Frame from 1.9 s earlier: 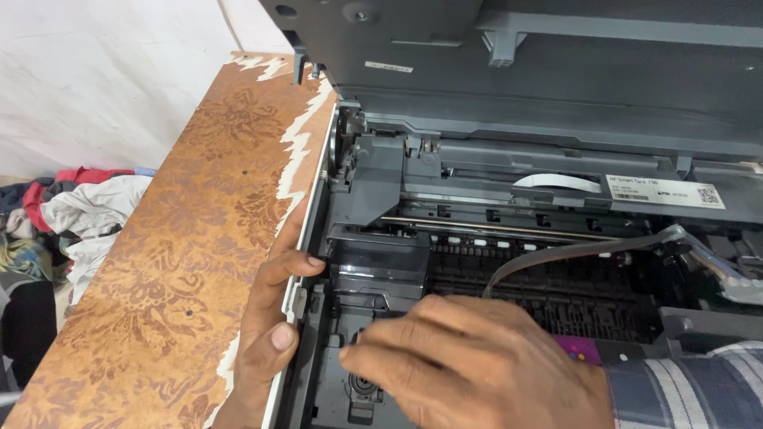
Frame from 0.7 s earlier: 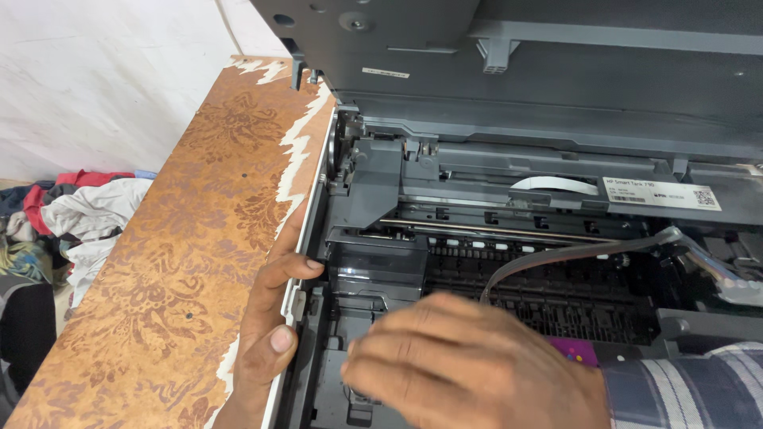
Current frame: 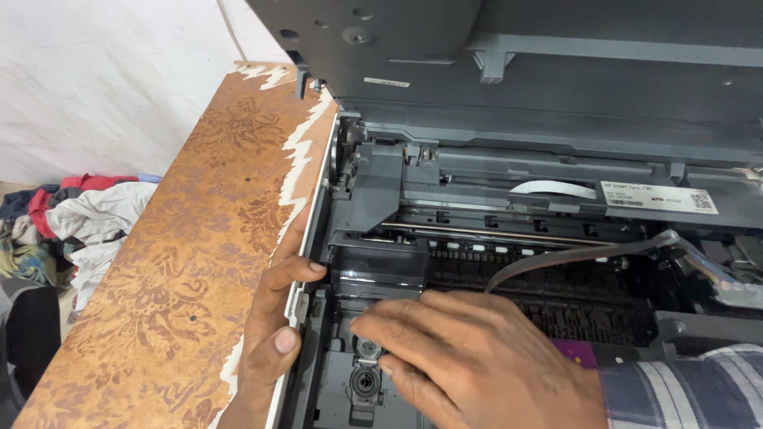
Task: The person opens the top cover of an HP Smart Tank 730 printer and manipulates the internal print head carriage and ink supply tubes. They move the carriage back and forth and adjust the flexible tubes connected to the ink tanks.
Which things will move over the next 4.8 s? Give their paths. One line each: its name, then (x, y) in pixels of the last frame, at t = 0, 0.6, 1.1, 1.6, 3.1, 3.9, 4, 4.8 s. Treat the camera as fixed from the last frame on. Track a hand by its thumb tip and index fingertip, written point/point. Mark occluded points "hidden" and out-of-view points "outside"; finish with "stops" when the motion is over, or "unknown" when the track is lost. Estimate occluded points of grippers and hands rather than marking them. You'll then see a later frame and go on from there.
black ink tank cap: (367, 348) (364, 364) (360, 378) (375, 346) (355, 369) (360, 376) (360, 376) (362, 353)
left hand: (296, 330)/(318, 270) (291, 331)/(310, 251) (295, 326)/(323, 270) (300, 336)/(330, 274) (298, 328)/(324, 271) stops
right hand: (387, 371)/(364, 323) outside/(380, 407) outside/(365, 402) (389, 376)/(373, 336) outside/(352, 394) (384, 426)/(375, 390) (384, 426)/(376, 393) (387, 393)/(376, 362)

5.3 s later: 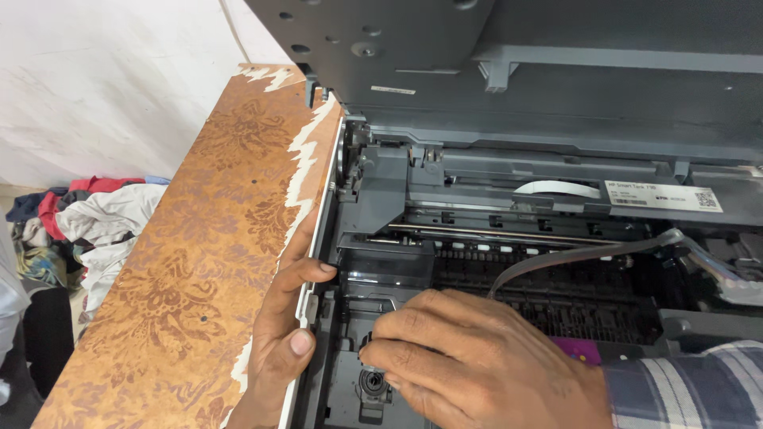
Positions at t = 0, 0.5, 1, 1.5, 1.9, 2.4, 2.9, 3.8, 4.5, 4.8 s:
black ink tank cap: (368, 347) (369, 347) (369, 352) (364, 380) (365, 365) (377, 342) (369, 347) (367, 354) (374, 342) (372, 346)
right hand: (391, 391)/(376, 357) (392, 391)/(378, 360) (391, 396)/(365, 366) outside/(365, 415) (400, 428)/(373, 390) (389, 374)/(377, 324) (389, 389)/(373, 357) (384, 388)/(368, 360) (389, 369)/(374, 320) (387, 372)/(376, 333)

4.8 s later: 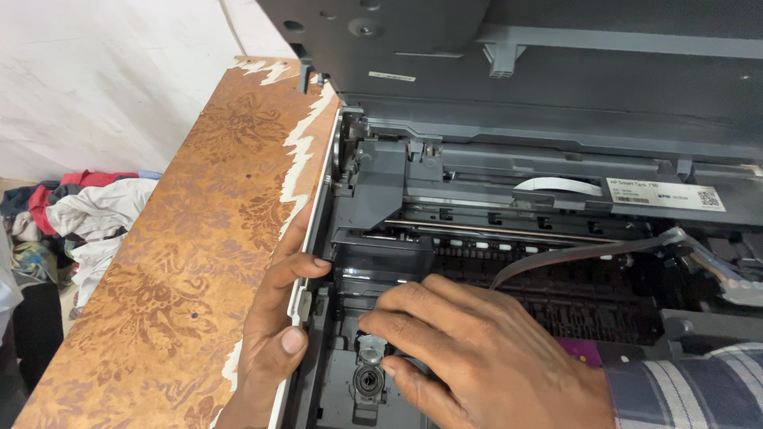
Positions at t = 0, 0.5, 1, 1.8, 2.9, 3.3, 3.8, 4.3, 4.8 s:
black ink tank cap: (371, 344) (365, 359) (361, 368) (374, 338) (360, 370) (369, 354) (374, 340) (373, 340) (367, 354)
right hand: (386, 372)/(376, 331) (387, 401)/(363, 370) outside/(367, 385) (406, 353)/(376, 312) (381, 428)/(340, 394) (392, 375)/(361, 339) (409, 354)/(373, 312) (394, 360)/(371, 319) (396, 405)/(364, 375)

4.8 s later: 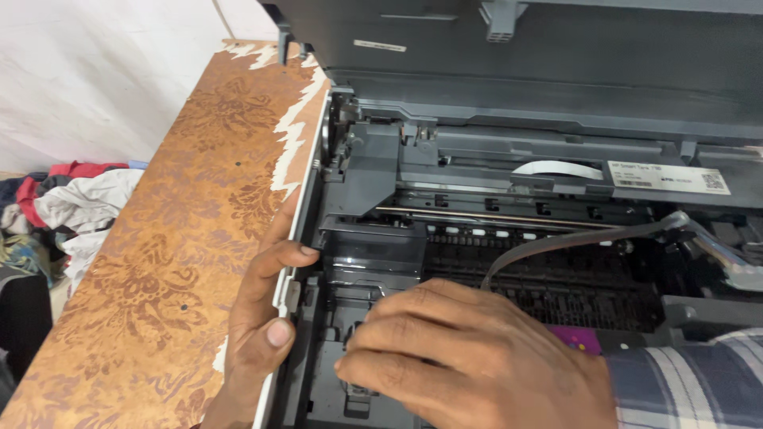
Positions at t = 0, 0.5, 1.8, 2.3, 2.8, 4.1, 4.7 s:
black ink tank cap: (355, 346) (361, 330) (363, 330) (361, 334) (365, 331) (365, 334) (362, 339)
left hand: (287, 322)/(310, 254) (275, 330)/(298, 256) (280, 321)/(291, 225) (282, 332)/(312, 261) (301, 329)/(321, 287) (292, 338)/(312, 292) (299, 332)/(315, 289)
right hand: (387, 398)/(352, 367) (376, 378)/(357, 342) (427, 367)/(362, 305) (365, 422)/(351, 310) (389, 377)/(355, 309) (372, 375)/(356, 312) (360, 371)/(355, 316)

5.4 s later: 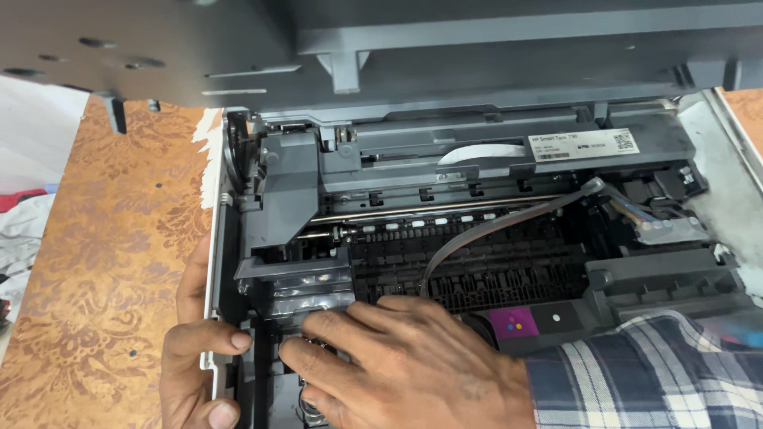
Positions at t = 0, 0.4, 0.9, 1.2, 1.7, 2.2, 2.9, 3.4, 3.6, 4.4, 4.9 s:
black ink tank cap: (306, 374) (304, 382) (301, 393) (298, 395) (299, 386) (301, 376) (302, 373) (304, 371) (302, 371) hidden hidden
left hand: (234, 400)/(242, 343) (217, 392)/(242, 346) (205, 393)/(235, 346) (212, 396)/(236, 345) (224, 410)/(241, 341) (214, 390)/(237, 327) (225, 393)/(241, 324) (222, 417)/(238, 341) (219, 416)/(235, 338) (212, 401)/(232, 339) (212, 397)/(233, 339)
right hand: (314, 406)/(298, 353) outside/(290, 403) outside/(299, 418) outside/(304, 423) (303, 420)/(271, 355) outside/(287, 393) outside/(291, 426) (310, 426)/(266, 381) (314, 423)/(281, 370) outside/(277, 369) (298, 427)/(266, 400)

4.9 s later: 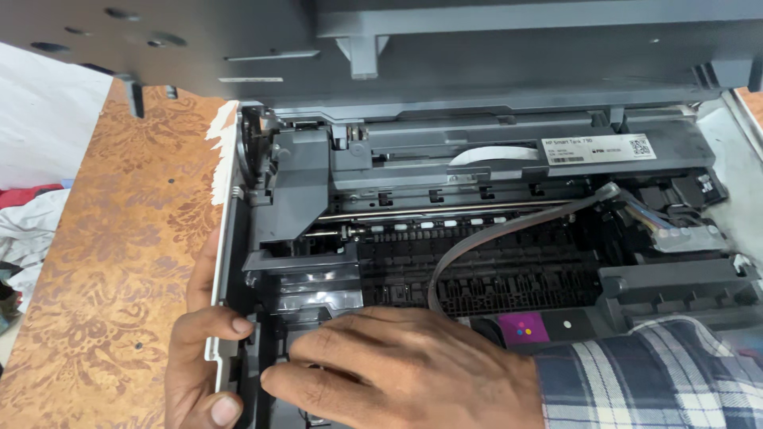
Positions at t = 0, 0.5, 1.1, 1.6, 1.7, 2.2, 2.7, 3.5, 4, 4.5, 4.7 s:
small translucent ink tank cover: (308, 280) (308, 280) (308, 280) (308, 280) (308, 280) (298, 405) (320, 391) stops
wide translucent ink tank cover: hidden hidden hidden hidden hidden hidden hidden (725, 364) (696, 342) (671, 251) (673, 261)
left hand: (226, 379)/(248, 324) (227, 385)/(245, 322) (230, 381)/(247, 319) (228, 405)/(246, 330) (231, 397)/(250, 325) (207, 402)/(219, 274) (226, 390)/(234, 285) outside outside/(670, 324) (700, 351)/(727, 253) (676, 359)/outside
right hand: (309, 416)/(278, 387) (310, 417)/(285, 385) outside outside outside outside/(327, 384) outside outside/(724, 309) (738, 389)/(675, 296) outside/(752, 211) outside/(737, 191)

